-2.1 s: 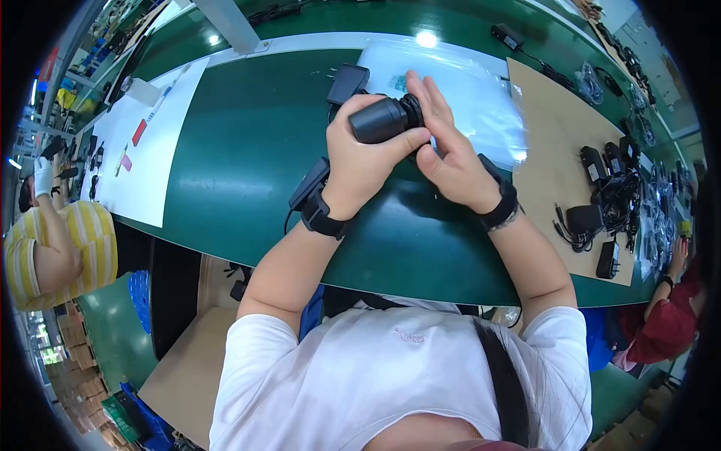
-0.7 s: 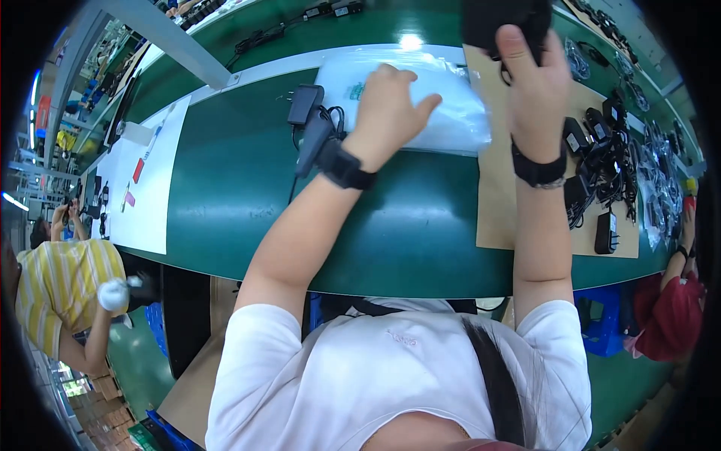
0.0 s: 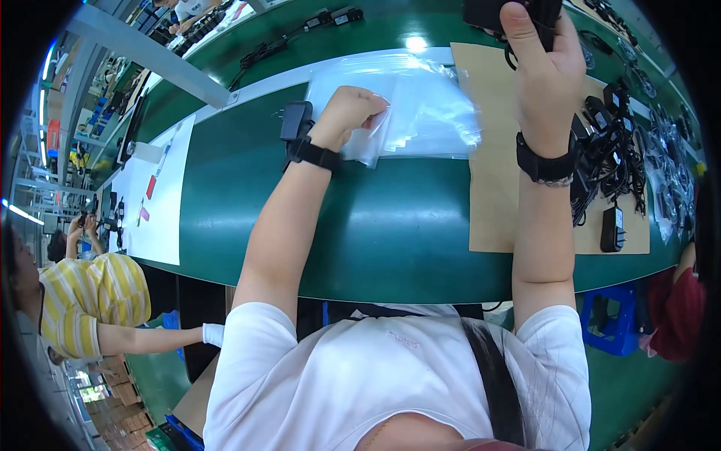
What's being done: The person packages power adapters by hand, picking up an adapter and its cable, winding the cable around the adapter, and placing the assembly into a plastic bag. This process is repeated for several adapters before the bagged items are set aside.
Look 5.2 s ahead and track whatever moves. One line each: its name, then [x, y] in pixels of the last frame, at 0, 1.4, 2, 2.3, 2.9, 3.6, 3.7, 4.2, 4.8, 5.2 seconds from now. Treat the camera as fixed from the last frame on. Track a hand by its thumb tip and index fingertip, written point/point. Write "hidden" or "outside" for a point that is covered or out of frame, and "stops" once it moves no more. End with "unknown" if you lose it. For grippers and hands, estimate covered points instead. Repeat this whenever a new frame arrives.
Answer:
black power adapter with cable: [513, 16] [388, 111] [366, 88] [383, 82] [377, 91] [337, 107] [345, 110] [365, 102] [375, 130] [371, 125]
clear plastic bag: [377, 118] [358, 98] [349, 77] [373, 79] [377, 104] [365, 101] [369, 100] [377, 91] [360, 106] [366, 120]
left hand: [391, 101]/[382, 109] [322, 89]/[322, 102] [374, 126]/[364, 131] [344, 105]/[312, 93] [327, 105]/[345, 100] [317, 114]/[310, 96] [319, 115]/[310, 97] [325, 112]/[297, 85] [277, 111]/[301, 132] [295, 102]/[309, 103]
right hand: [528, 3]/outside [364, 133]/[363, 93] [340, 108]/[356, 52] [341, 102]/[346, 70] [339, 109]/[338, 95] [381, 73]/[396, 41] [398, 61]/[414, 35] [357, 88]/[347, 89] [350, 108]/[339, 121] [336, 134]/[329, 130]

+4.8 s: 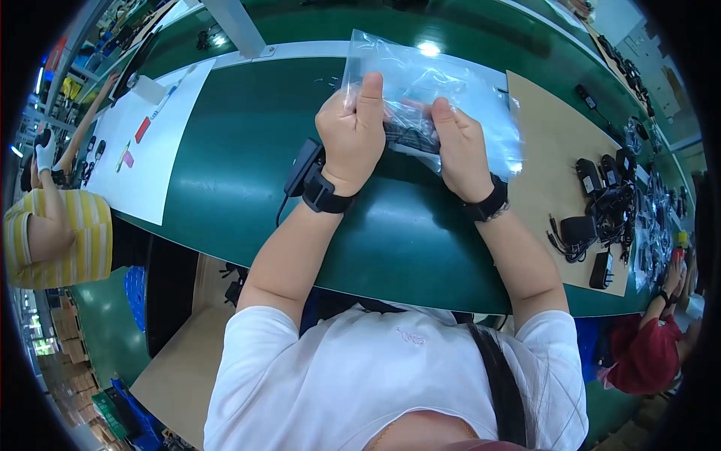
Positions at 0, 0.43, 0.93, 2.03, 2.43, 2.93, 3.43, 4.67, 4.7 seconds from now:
black power adapter with cable: [408, 126] [405, 120] [416, 122] [544, 61] stops
clear plastic bag: [406, 99] [407, 114] [416, 111] [544, 61] stops
black power adapter with cable: outside outside outside [428, 0] [483, 3] [237, 46] [355, 98] [300, 106] [303, 111]
left hand: [378, 78]/[383, 109] [376, 75]/[387, 82] [372, 72]/[372, 80] [313, 99]/[310, 88] [377, 85]/[361, 44] [226, 25]/[264, 14] [379, 93]/[370, 85] [361, 106]/[314, 89] [361, 107]/[310, 89]
right hand: [437, 104]/[413, 110] [427, 125]/[415, 118] [425, 108]/[414, 91] [434, 13]/outside [541, 41]/outside [385, 141]/[369, 105] [405, 103]/[395, 81] [398, 127]/[395, 125] [397, 127]/[386, 142]

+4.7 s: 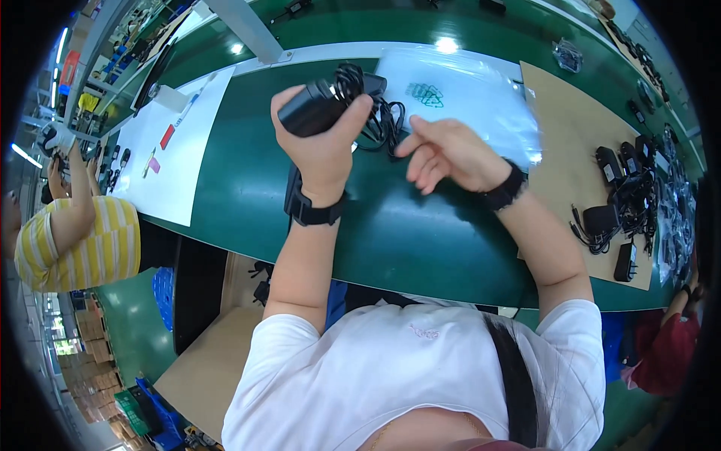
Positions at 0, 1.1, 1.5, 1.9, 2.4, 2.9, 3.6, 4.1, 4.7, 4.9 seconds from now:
black power adapter with cable: [318, 106] [599, 62] [629, 58] [619, 52] [490, 76] [499, 87] [460, 144] [439, 78] [420, 102] [416, 90]
clear plastic bag: [456, 96] [456, 96] [460, 103] [460, 110] [452, 120] [450, 130] [446, 118] [448, 81] [434, 101] [434, 103]
left hand: [376, 103]/[326, 89] [505, 120]/[483, 73] [462, 127]/[459, 125] [457, 102]/[448, 92] [467, 124]/[442, 123] [467, 136]/[449, 134] [456, 109]/[442, 120] [492, 138]/[478, 139] [400, 73]/[405, 70] [417, 91]/[424, 88]
right hand: [414, 121]/[404, 136] [549, 57]/[560, 30] [635, 56]/[637, 43] [631, 56]/[642, 45] [514, 79]/[500, 75] [516, 94]/[501, 83] [459, 153]/[456, 123] [453, 94]/[485, 52] [428, 109]/[434, 81] [433, 103]/[436, 78]

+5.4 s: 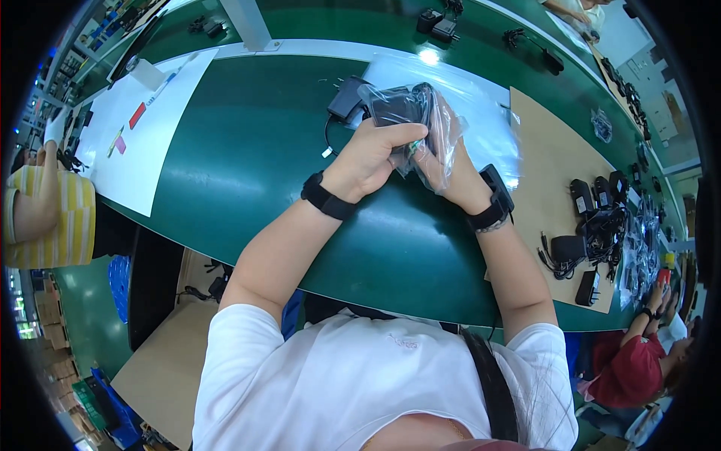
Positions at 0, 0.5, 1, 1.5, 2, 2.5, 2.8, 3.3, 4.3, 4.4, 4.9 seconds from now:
black power adapter with cable: [401, 113] [380, 101] [402, 112] [415, 142] [413, 137] [517, 63] [542, 60] [557, 80] stops
clear plastic bag: [417, 126] [407, 107] [436, 104] [421, 123] [420, 126] [515, 60] [542, 60] [557, 80] stops
black power adapter with cable: [444, 30] [444, 30] [444, 30] [444, 30] [444, 30] [444, 30] [444, 30] outside [288, 27] [259, 40] [399, 136]
left hand: [422, 130]/[423, 114] [400, 111]/[396, 91] [424, 129]/[414, 99] [407, 114]/[404, 110] [384, 99]/[379, 110] [255, 98]/[253, 17] [219, 119]/[198, 39] outside [240, 12]/outside [212, 26]/[255, 1] [409, 125]/[409, 117]
right hand: [409, 147]/[420, 101] [450, 119]/[470, 82] [450, 112]/[415, 99] [436, 124]/[419, 123] [435, 129]/[429, 97] [540, 59]/[531, 51] [526, 73]/[531, 61] [512, 44]/[529, 43] [385, 145]/[387, 97] [413, 125]/[408, 99] [460, 98]/[439, 82]

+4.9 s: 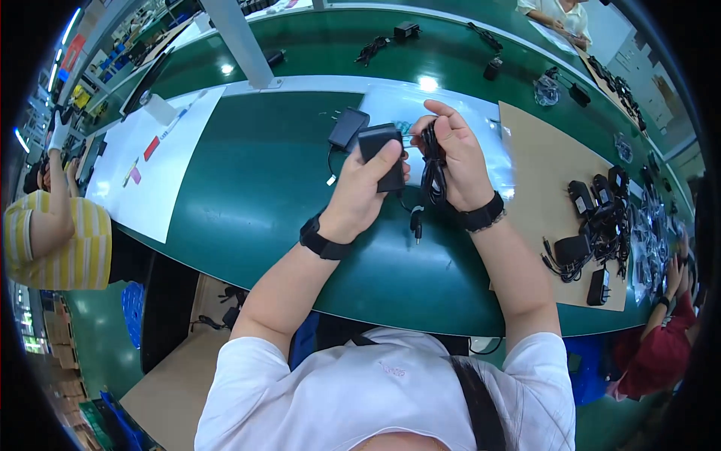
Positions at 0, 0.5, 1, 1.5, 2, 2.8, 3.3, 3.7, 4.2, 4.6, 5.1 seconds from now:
black power adapter with cable: [389, 156] [390, 156] [327, 136] [364, 146] [592, 95] [684, 179] [484, 108] [391, 160] [417, 111] [425, 106] [383, 129]
clear plastic bag: [451, 141] [451, 141] [451, 141] [451, 141] [451, 141] [431, 149] [428, 143] [395, 124] [422, 90] [439, 105] [416, 138]
left hand: [397, 145]/[398, 138] [417, 166]/[404, 149] [363, 142]/[327, 115] [389, 151]/[369, 131] [458, 163]/[444, 131] [437, 143]/[430, 151] [440, 153]/[416, 153] [383, 108]/[380, 121] [438, 146]/[427, 146] [467, 178]/[455, 173] [396, 115]/[404, 110]
right hand: [441, 115]/[422, 103] [430, 135]/[410, 103] [395, 148]/[367, 172] [402, 152]/[392, 131] [538, 90]/[537, 75] [615, 103]/[606, 89] [470, 104]/[463, 102] [407, 172]/[410, 134] [437, 128]/[429, 118] [432, 125]/[456, 96] [409, 145]/[415, 115]

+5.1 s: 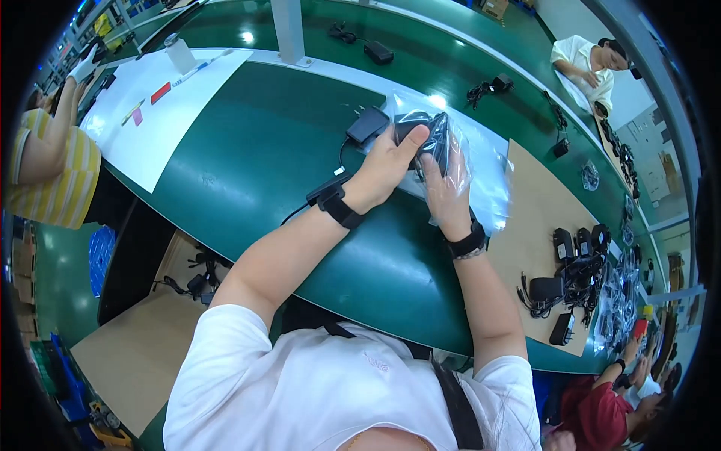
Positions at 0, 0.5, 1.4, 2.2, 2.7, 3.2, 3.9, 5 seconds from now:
black power adapter with cable: [422, 138] [412, 143] [387, 118] [418, 171] [422, 172] [420, 167] [495, 80] [496, 91]
clear plastic bag: [434, 152] [434, 165] [426, 118] [432, 154] [429, 166] [420, 160] [491, 80] [496, 91]
black power adapter with cable: [500, 83] [500, 83] [500, 83] [500, 83] [500, 83] [500, 83] [500, 83] [394, 140]
left hand: [425, 127]/[429, 123] [427, 143]/[433, 141] [402, 119]/[407, 111] [410, 135]/[405, 150] [422, 148]/[418, 150] [397, 123]/[386, 127] [375, 116]/[370, 105] [392, 109]/[397, 119]
right hand: [426, 157]/[437, 131] [426, 162]/[447, 125] [470, 148]/[457, 119] [447, 145]/[424, 146] [443, 154]/[431, 151] [450, 151]/[435, 150] [496, 94]/[491, 83] [499, 209]/[471, 176]

